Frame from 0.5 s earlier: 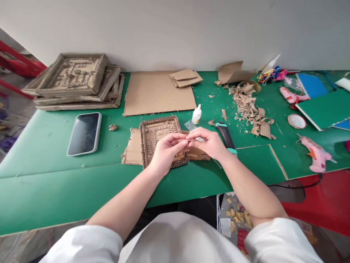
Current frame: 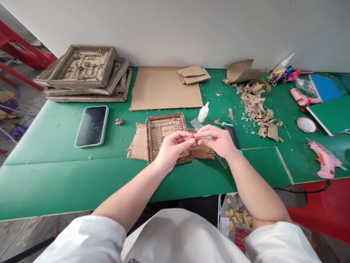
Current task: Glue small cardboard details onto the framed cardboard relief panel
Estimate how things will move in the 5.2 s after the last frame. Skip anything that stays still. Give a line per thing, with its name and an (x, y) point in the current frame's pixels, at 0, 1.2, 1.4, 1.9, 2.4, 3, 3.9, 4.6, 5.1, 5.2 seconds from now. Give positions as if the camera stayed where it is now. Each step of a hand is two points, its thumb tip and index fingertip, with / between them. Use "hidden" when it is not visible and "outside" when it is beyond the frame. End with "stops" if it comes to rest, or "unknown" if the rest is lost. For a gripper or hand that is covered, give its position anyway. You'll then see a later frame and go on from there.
right hand: (197, 143)/(195, 136) (197, 142)/(196, 140) (198, 144)/(197, 136) (198, 139)/(197, 139) (197, 140)/(196, 139) (196, 143)/(192, 139) (195, 144)/(199, 144) (197, 139)/(193, 137) (195, 141)/(195, 141) (194, 142)/(195, 142)

